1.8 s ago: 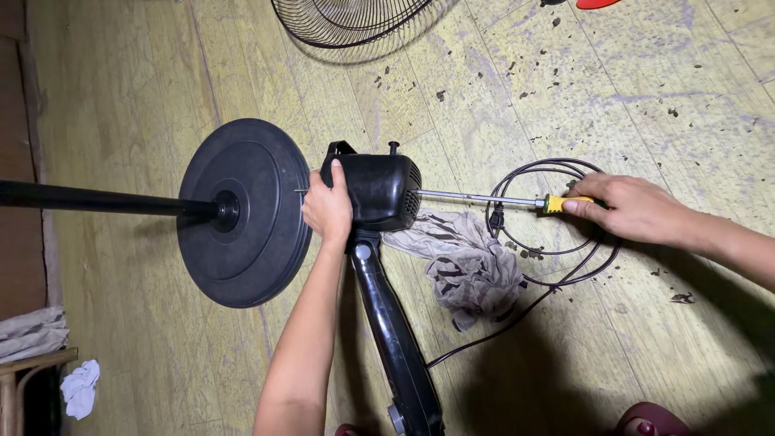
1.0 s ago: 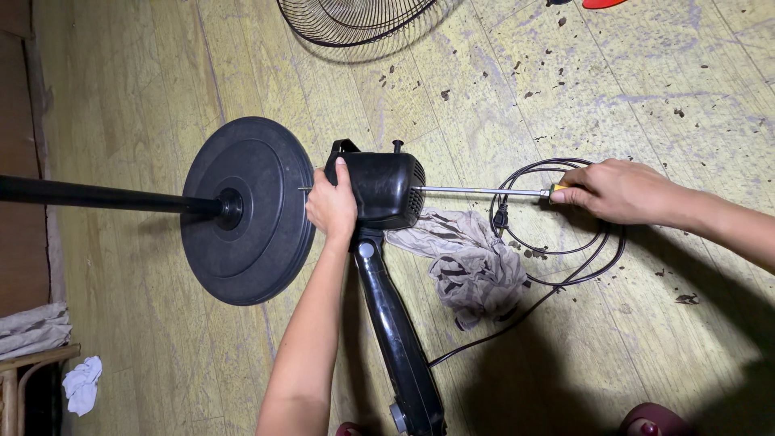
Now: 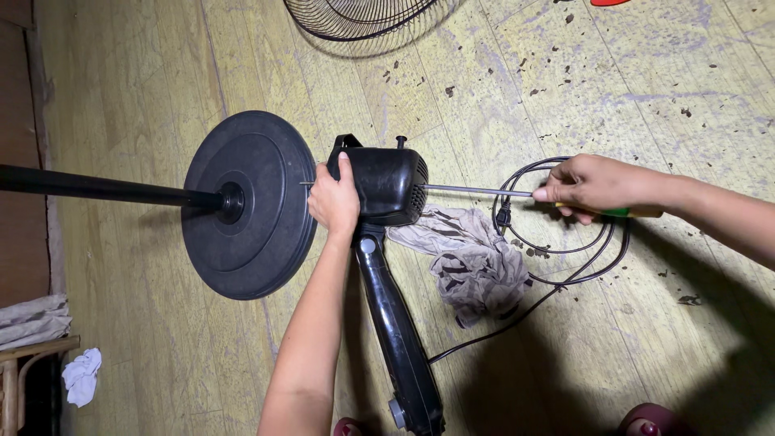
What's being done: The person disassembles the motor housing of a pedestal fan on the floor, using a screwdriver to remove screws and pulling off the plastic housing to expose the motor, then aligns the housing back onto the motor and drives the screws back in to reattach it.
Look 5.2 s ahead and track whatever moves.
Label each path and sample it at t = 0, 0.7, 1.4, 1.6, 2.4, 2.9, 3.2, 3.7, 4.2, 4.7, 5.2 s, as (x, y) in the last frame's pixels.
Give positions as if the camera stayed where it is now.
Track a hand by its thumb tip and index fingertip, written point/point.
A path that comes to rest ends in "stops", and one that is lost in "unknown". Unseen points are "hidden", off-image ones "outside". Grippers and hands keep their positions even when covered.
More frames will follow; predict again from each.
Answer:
yellow and green screwdriver: (547, 197) (550, 207) (538, 190) (530, 204) (531, 208) (530, 190) (525, 208) (540, 194) (616, 126) (564, 158) (564, 158)
black plastic motor cover: (386, 185) (384, 183) (389, 180) (389, 180) (386, 176) (385, 174) (383, 173) (376, 171) (379, 172) (370, 177) (401, 185)
fan motor with black neck and cord: (371, 254) (369, 251) (373, 249) (373, 249) (373, 243) (374, 243) (374, 246) (368, 239) (371, 238) (364, 239) (396, 250)
small black oscillation knob: (401, 142) (401, 142) (401, 142) (401, 142) (401, 142) (401, 142) (401, 142) (401, 142) (401, 142) (377, 134) (381, 136)
left hand: (344, 155)/(325, 164) (343, 152)/(326, 162) (347, 151)/(331, 162) (346, 151)/(333, 164) (343, 149)/(331, 154) (374, 169)/(323, 161) (401, 180)/(339, 148) (444, 179)/(445, 178) (408, 217)/(332, 204) (379, 233)/(335, 216) (415, 244)/(385, 218)
right hand: (529, 198)/(558, 210) (516, 199)/(528, 210) (499, 192)/(508, 183) (498, 196)/(502, 214) (486, 184)/(488, 205) (485, 180)/(489, 181) (480, 183)/(477, 200) (495, 191)/(491, 183) (589, 123)/(573, 99) (428, 144)/(415, 157) (422, 140)/(405, 148)

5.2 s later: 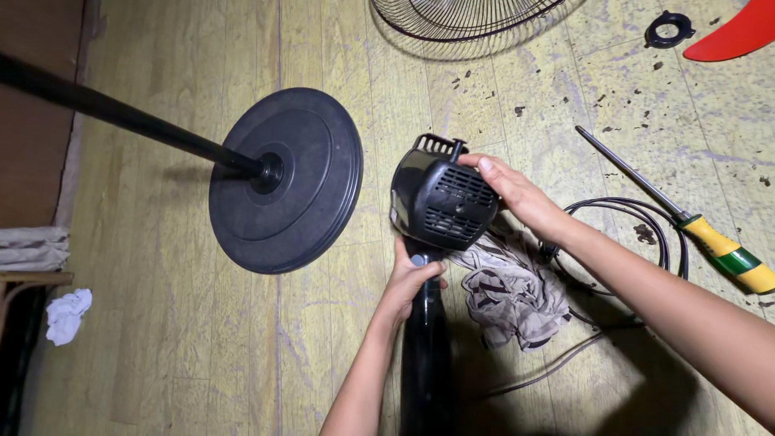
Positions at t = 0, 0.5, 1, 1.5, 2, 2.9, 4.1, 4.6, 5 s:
black plastic motor cover: (443, 201) (435, 189) (430, 227) (400, 214) (393, 213) (444, 203) (519, 218) (524, 207) (495, 194)
fan motor with black neck and cord: (423, 266) (428, 264) (428, 293) (407, 280) (404, 280) (439, 295) (464, 276) (449, 247) (422, 159)
small black oscillation knob: (458, 148) (438, 132) (426, 177) (361, 178) (350, 177) hidden hidden hidden (538, 219)
left hand: (442, 264)/(414, 230) (447, 267)/(432, 237) (435, 280)/(435, 256) (404, 236)/(338, 167) (387, 231)/(338, 169) (483, 235)/(402, 164) (467, 199)/(459, 195) (465, 263)/(440, 208) (419, 183)/(456, 133)
right hand: (484, 161)/(458, 165) (459, 135)/(447, 140) (403, 169)/(426, 170) (394, 140)/(392, 149) (421, 165)/(425, 171) (418, 161)/(438, 163) (532, 157)/(540, 186) (567, 157)/(576, 190) (537, 225)/(530, 232)

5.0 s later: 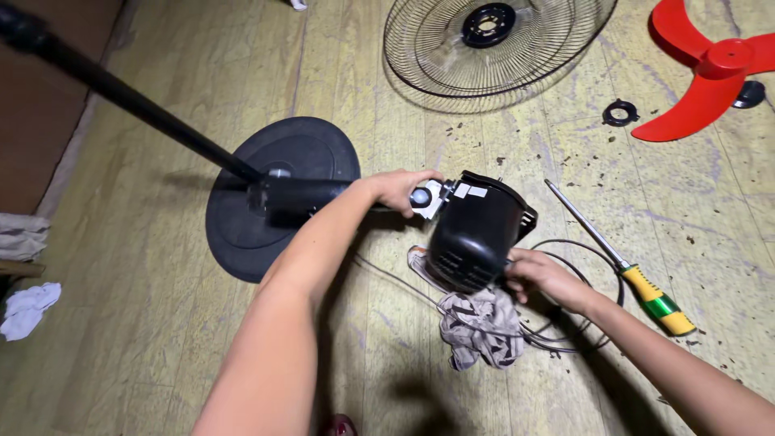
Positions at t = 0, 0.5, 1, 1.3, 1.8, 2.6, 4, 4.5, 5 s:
black plastic motor cover: (475, 236) (451, 232) (451, 209) (456, 204) (454, 203) (461, 214) (469, 217) (479, 216) (449, 200)
fan motor with black neck and cord: (413, 197) (409, 186) (417, 170) (422, 163) (421, 161) (430, 167) (438, 169) (442, 169) (420, 150)
small black oscillation knob: (510, 263) (453, 277) hidden hidden hidden (449, 248) (450, 249) (460, 245) (523, 246)
left hand: (408, 219)/(445, 178) (403, 206)/(368, 183) (460, 205)/(395, 231) (441, 189)/(393, 209) (435, 180)/(394, 205) (448, 196)/(416, 198) (456, 197)/(413, 202) (466, 185)/(417, 191) (425, 184)/(391, 189)
right hand: (509, 268)/(503, 274) (448, 277)/(458, 288) (440, 247)/(436, 253) (439, 229)/(432, 251) (433, 237)/(437, 252) (449, 258)/(449, 264) (445, 272)/(451, 273) (468, 261)/(472, 264) (509, 251)/(516, 243)

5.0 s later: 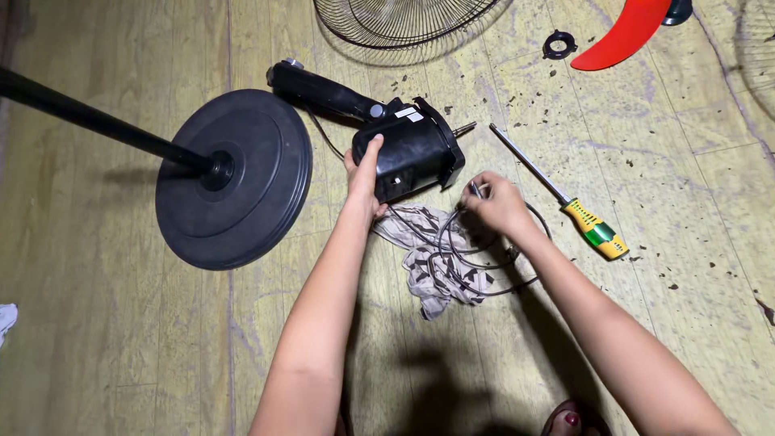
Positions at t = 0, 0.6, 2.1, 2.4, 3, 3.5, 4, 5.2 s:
black plastic motor cover: (402, 155) (388, 172) (363, 365) stops
fan motor with black neck and cord: (371, 109) (369, 115) (396, 111) (405, 181) (400, 226) stops
small black oscillation knob: (480, 191) (494, 171) stops
left hand: (379, 142)/(348, 153) (371, 160)/(351, 170) (416, 170)/(427, 121) (443, 203)/(420, 157) (438, 198)/(403, 174) (406, 166)/(416, 170) (416, 171)/(425, 174) (419, 199)/(418, 171)
right hand: (468, 198)/(474, 189) (449, 187)/(459, 153) (508, 153)/(497, 137) (511, 149)/(481, 133) (463, 119)/(462, 101) (425, 169)/(424, 126) (435, 173)/(431, 128) (429, 175)/(433, 134)

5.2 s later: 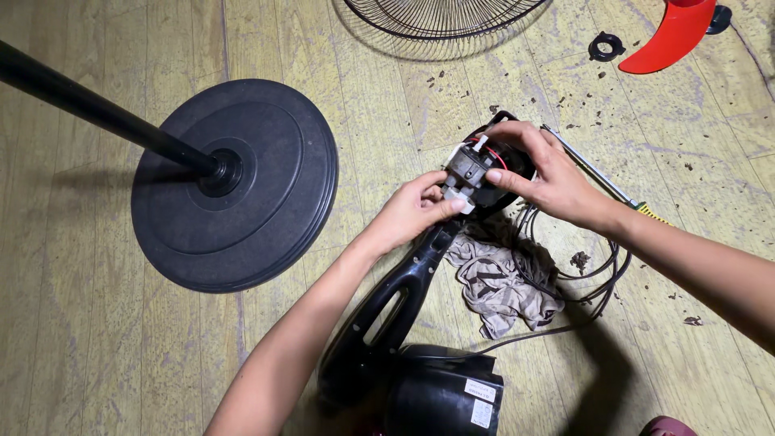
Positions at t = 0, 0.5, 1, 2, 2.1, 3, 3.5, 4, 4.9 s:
black plastic motor cover: (444, 392) (444, 392) (444, 392) (523, 402) (523, 390) (644, 296) (546, 266) (486, 245) (444, 210)
fan motor with black neck and cord: (440, 235) (432, 231) (430, 230) (439, 230) (431, 232) (436, 237) (434, 247) (406, 281) (410, 267)
left hand: (463, 204)/(454, 174) (451, 204)/(444, 169) (454, 191)/(442, 158) (464, 204)/(448, 169) (456, 201)/(446, 168) (458, 209)/(443, 173) (452, 217)/(452, 182) (419, 180)/(452, 188) (400, 156)/(417, 173)
right hand: (489, 177)/(488, 135) (469, 166)/(467, 128) (492, 328)/(488, 322) (538, 316)/(515, 317) (562, 318)/(545, 323) (588, 161)/(576, 174) (510, 142)/(497, 140) (483, 128)/(472, 136) (457, 139)/(453, 143)

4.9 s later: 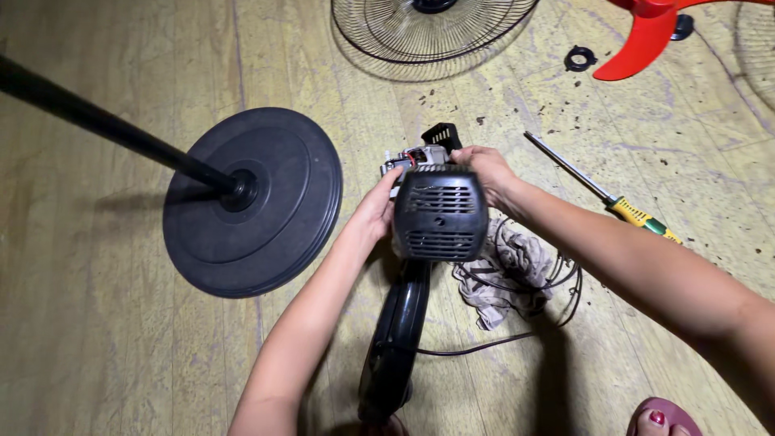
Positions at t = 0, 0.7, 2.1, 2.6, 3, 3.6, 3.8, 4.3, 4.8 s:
yellow and green screwdriver: (612, 202) hidden (593, 231) (562, 235) (572, 233) (555, 252) (548, 271) (510, 239) (517, 265)
black plastic motor cover: (441, 213) (503, 189) (382, 158) (382, 167) (380, 164) (384, 160) (376, 132) (357, 91) (369, 78)
fan motor with black neck and cord: (413, 269) (398, 234) stops
left hand: (400, 167)/(417, 182) (416, 190)/(444, 195) (319, 149)/(332, 149) (319, 150)/(334, 149) (313, 137)/(333, 149) (318, 115)/(332, 146) (305, 96)/(323, 120) (298, 101)/(312, 89) (303, 107)/(320, 70)
right hand: (452, 148)/(449, 153) (523, 105)/(517, 109) (611, 258)/(592, 217) (595, 272)/(556, 228) (627, 280)/(559, 227) (563, 278)/(543, 241) (548, 274)/(523, 250) (513, 269)/(505, 228) (530, 260)/(512, 277)

